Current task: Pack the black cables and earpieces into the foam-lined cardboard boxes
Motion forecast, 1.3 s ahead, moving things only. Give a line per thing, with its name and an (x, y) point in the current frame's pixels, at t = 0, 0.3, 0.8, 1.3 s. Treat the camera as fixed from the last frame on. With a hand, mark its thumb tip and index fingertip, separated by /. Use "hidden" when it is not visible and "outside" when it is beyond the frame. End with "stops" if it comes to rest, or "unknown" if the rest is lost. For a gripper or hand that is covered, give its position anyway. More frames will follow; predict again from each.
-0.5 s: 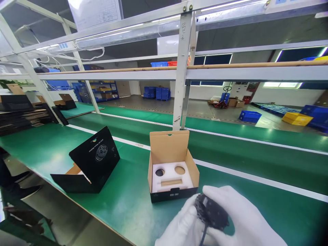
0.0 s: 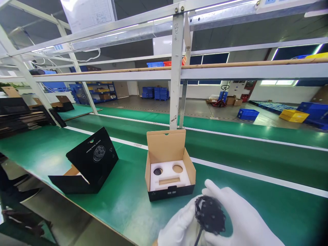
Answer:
left hand: (196, 205)/(209, 197) (196, 209)/(210, 197) (208, 226)/(202, 198) (195, 213)/(197, 203)
right hand: (214, 224)/(207, 184) (210, 226)/(210, 184) (213, 228)/(208, 195) (207, 225)/(205, 190)

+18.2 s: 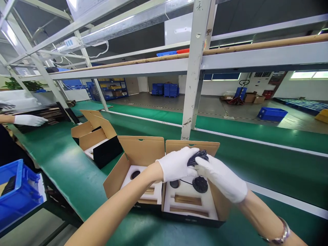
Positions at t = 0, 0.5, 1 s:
black round earpiece with cable: (200, 184) (200, 183) (193, 177)
left hand: (198, 173)/(201, 152) (193, 171)/(202, 158) (176, 179)/(184, 173)
right hand: (196, 156)/(189, 153) (197, 162)/(192, 165) (197, 178)/(192, 170)

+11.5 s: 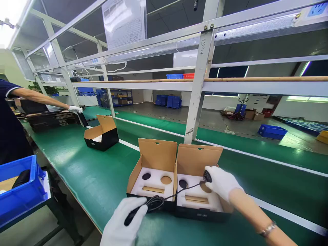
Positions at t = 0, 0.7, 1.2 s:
black round earpiece with cable: (207, 177) (209, 184) (207, 177)
left hand: (145, 205)/(145, 201) (197, 160)/(202, 150) (209, 176)/(204, 158)
right hand: (210, 181)/(208, 173) (207, 161)/(201, 154) (198, 164)/(193, 165)

